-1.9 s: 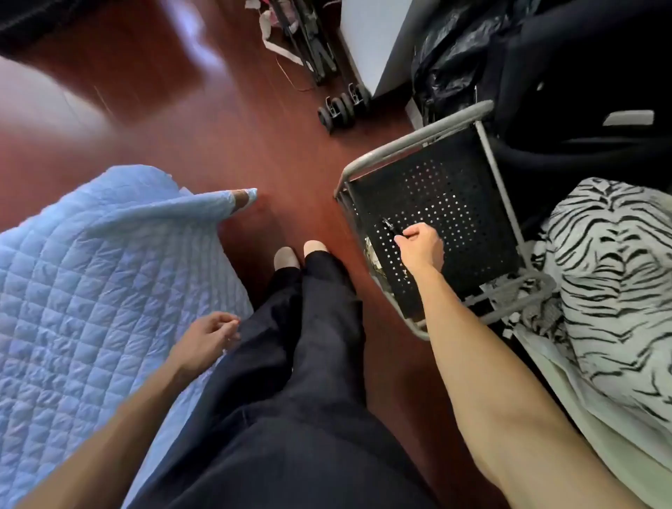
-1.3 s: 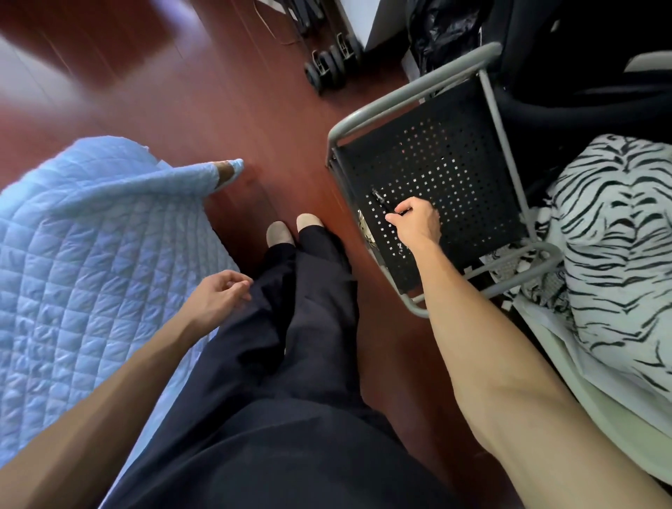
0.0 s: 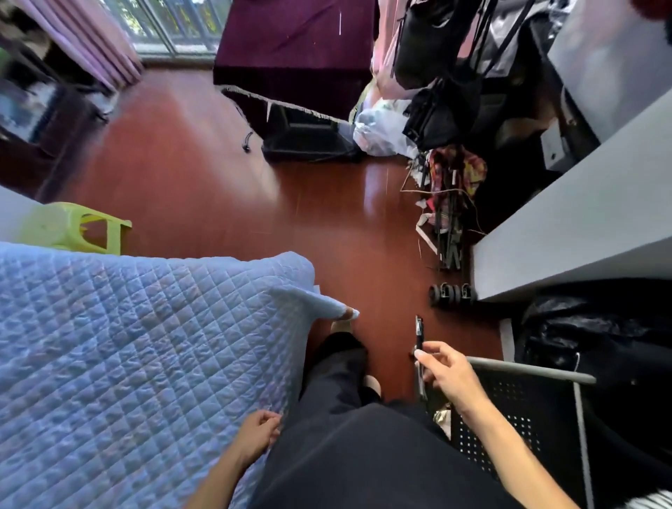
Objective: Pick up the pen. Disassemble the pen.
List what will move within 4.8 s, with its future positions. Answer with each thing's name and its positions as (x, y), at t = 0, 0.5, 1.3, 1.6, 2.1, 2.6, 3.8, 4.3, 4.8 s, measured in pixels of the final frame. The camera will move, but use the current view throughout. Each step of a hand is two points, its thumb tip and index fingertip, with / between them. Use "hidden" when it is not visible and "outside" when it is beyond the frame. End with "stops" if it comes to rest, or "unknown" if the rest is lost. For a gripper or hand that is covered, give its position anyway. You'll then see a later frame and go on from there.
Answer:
pen barrel with black grip: (420, 362) (406, 255) (386, 125) (361, 99) (333, 59) (310, 11) (279, 6) (279, 39) (282, 41)
clear pen cap with clip: (419, 326) (408, 226) (375, 106) (350, 82) (324, 44) outside outside (283, 32) (286, 32)
left hand: (273, 428)/(277, 435) (282, 289)/(283, 291) (301, 229)/(306, 226) (282, 190)/(281, 181) (257, 95)/(262, 95) (235, 82)/(240, 78) outside/(283, 1) (281, 34)/(284, 36) (283, 35)/(288, 37)
right hand: (416, 356)/(417, 353) (403, 249)/(403, 249) (383, 124)/(382, 121) (359, 98)/(358, 98) (330, 56)/(329, 56) (308, 10)/(306, 9) (281, 10)/(277, 7) (290, 34)/(288, 34) (287, 29)/(285, 31)

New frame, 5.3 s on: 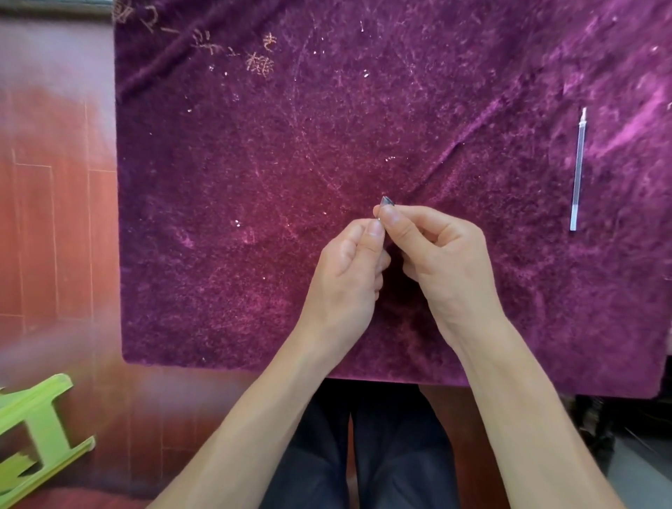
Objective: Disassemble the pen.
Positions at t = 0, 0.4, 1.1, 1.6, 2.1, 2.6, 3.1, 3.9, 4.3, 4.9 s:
pen barrel with black grip: (376, 257) (375, 257) (366, 235) (363, 223) (368, 233) (370, 299) (377, 322) (370, 323) (374, 323) (380, 323)
clear pen cap with clip: (386, 210) (385, 207) (398, 148) (403, 94) stops
silver pen nose cone: hidden hidden hidden hidden hidden (378, 232) (393, 268) (391, 275) (395, 275) (401, 273)
left hand: (371, 222)/(392, 241) (372, 218)/(402, 236) (364, 200)/(397, 204) (358, 186)/(390, 189) (366, 197)/(398, 197) (372, 257)/(387, 253) (386, 295)/(389, 284) (377, 297)/(387, 302) (380, 302)/(389, 299) (381, 299)/(397, 301)
right hand: (386, 212)/(377, 220) (385, 210)/(376, 218) (406, 141)/(392, 154) (406, 65)/(408, 73) (419, 63)/(415, 88) (399, 234)/(387, 244) (396, 270)/(383, 284) (391, 268)/(383, 281) (396, 273)/(389, 278) (410, 279)/(397, 282)

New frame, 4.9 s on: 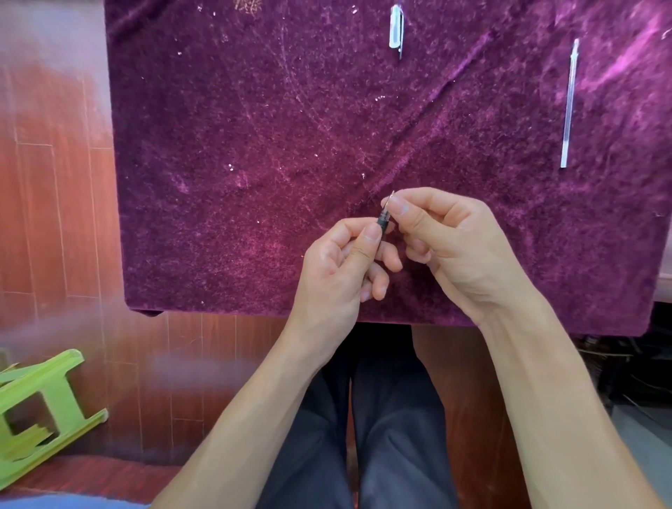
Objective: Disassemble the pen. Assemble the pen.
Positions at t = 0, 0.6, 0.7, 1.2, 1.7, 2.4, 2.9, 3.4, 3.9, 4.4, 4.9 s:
pen barrel with black grip: (370, 255) (374, 252) (375, 252) (374, 243) (372, 220) (367, 169) (362, 167) (368, 188) (369, 227) (369, 242) (373, 247)
silver pen nose cone: (388, 204) (392, 201) (393, 196) (392, 182) (408, 119) (421, 20) stops
thin pen ink refill: hidden hidden hidden (389, 194) (387, 169) (378, 124) (373, 121) (382, 135) (382, 172) (384, 192) (387, 204)
left hand: (370, 230)/(386, 235) (374, 221)/(398, 228) (374, 219)/(399, 225) (372, 211)/(390, 220) (371, 190)/(389, 198) (366, 138)/(386, 150) (360, 137)/(381, 147) (368, 154)/(388, 163) (365, 194)/(384, 200) (364, 213)/(383, 219) (370, 218)/(388, 223)
right hand: (397, 206)/(385, 212) (404, 197)/(384, 195) (403, 195)/(385, 194) (398, 181)/(388, 186) (420, 118)/(413, 117) (425, 20)/(419, 13) (424, 28)/(423, 14) (431, 91)/(428, 76) (407, 179)/(384, 179) (398, 193)/(379, 191) (404, 180)/(390, 180)

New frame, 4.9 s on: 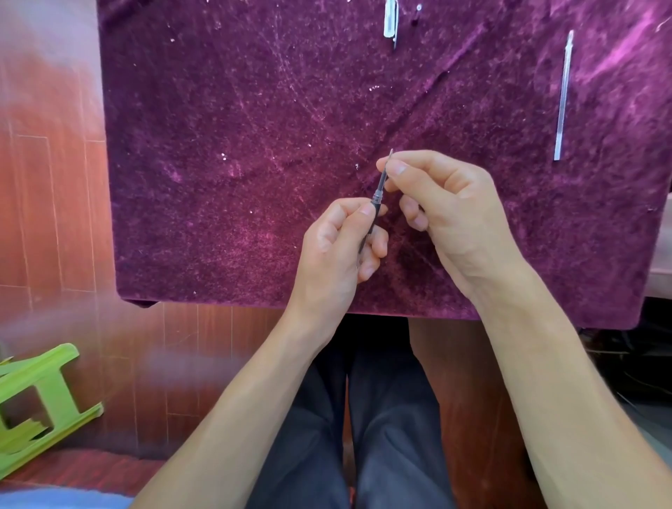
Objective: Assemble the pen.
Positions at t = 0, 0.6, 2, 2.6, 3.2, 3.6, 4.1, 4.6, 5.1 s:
pen barrel with black grip: (365, 237) (369, 227) (388, 204) (385, 208) (379, 214) (362, 219) (367, 223) (379, 226) (387, 227)
thin pen ink refill: (379, 194) (390, 147) (530, 76) stops
thin pen ink refill: (564, 95) (564, 95) (564, 95) (564, 99) (548, 52) (420, 105) (410, 122) (427, 127) (436, 131)
left hand: (362, 208)/(380, 213) (365, 198)/(384, 204) (389, 176)/(407, 187) (386, 179)/(403, 187) (380, 186)/(399, 195) (359, 192)/(377, 198) (361, 194)/(381, 199) (376, 199)/(394, 206) (386, 199)/(403, 206)
right hand: (396, 169)/(382, 169) (407, 100)/(401, 108) outside/(590, 27) (561, 38)/(573, 49) outside (451, 44)/(449, 60) (442, 64)/(445, 78) (460, 74)/(462, 87) (474, 74)/(472, 90)

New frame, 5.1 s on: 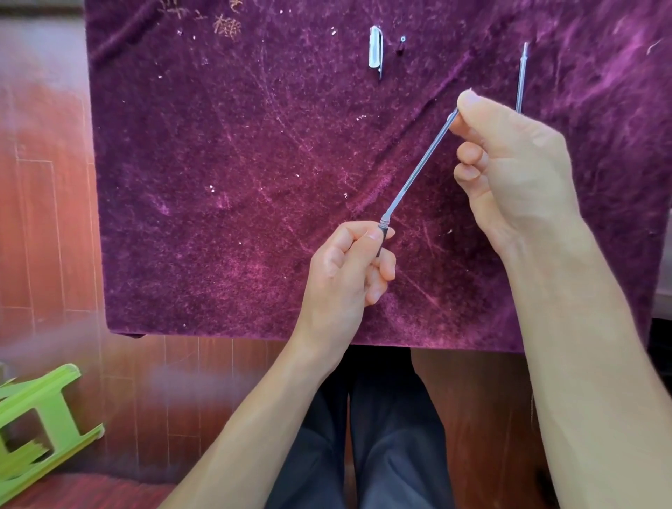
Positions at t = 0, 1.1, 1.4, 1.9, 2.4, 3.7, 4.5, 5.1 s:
pen barrel with black grip: (376, 259) (350, 255) (341, 254) (343, 241) (342, 222) (341, 238) (351, 253) (362, 253)
silver pen nose cone: (402, 42) (402, 42) (402, 42) (402, 42) (402, 42) (358, 159) (366, 196) (380, 197)
thin pen ink refill: (423, 162) (357, 207) (349, 196) (351, 184) (351, 159) (352, 182) hidden hidden
left hand: (374, 231)/(392, 237) (345, 227)/(364, 228) (338, 217)/(357, 219) (337, 206)/(358, 208) (339, 186)/(359, 191) (335, 204)/(355, 210) (349, 218)/(369, 223) (363, 216)/(382, 223)
right hand: (459, 105)/(456, 122) (368, 179)/(362, 180) (357, 190)/(352, 194) (363, 180)/(351, 189) (406, 47)/(407, 31) (366, 164)/(357, 157) (379, 198)/(360, 197) (382, 198)/(373, 201)

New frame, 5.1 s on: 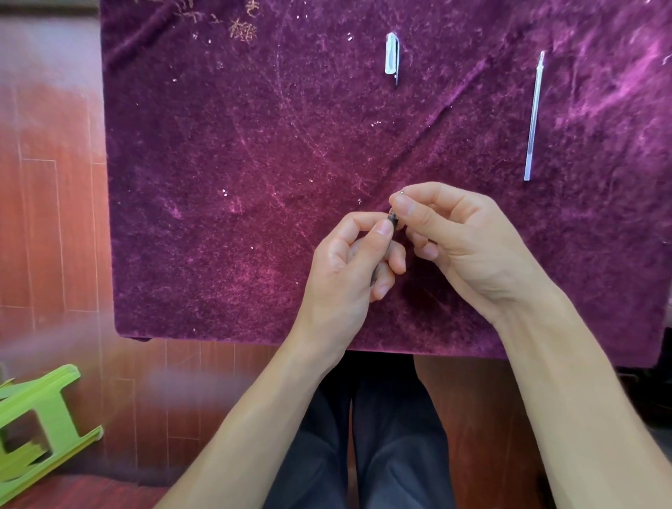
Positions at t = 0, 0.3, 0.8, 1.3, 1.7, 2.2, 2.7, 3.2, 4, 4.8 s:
pen barrel with black grip: (378, 260) (381, 256) (382, 258) (381, 252) (372, 239) (358, 192) (350, 180) (351, 183) (368, 222) (367, 237)
clear pen cap with clip: (392, 55) (392, 55) (392, 55) (392, 55) (392, 55) (392, 55) (389, 54) (402, 76) (405, 143) (394, 171)
silver pen nose cone: (398, 205) (401, 195) (400, 200) (401, 194) (387, 181) (367, 130) (358, 118) (368, 112) (399, 156) hidden
left hand: (380, 223)/(399, 230) (384, 219)/(403, 229) (383, 221)/(402, 229) (387, 221)/(399, 227) (379, 209)/(387, 211) (360, 181)/(375, 160) (353, 166)/(358, 142) (352, 165)/(365, 157) (368, 203)/(383, 194) (366, 221)/(378, 216)
right hand: (401, 206)/(390, 208) (410, 198)/(384, 195) (412, 196)/(387, 200) (399, 191)/(393, 203) (388, 177)/(383, 194) (412, 58)/(413, 53) (377, 44)/(394, 21) (400, 55)/(405, 54) (409, 131)/(413, 120) (400, 163)/(403, 156)

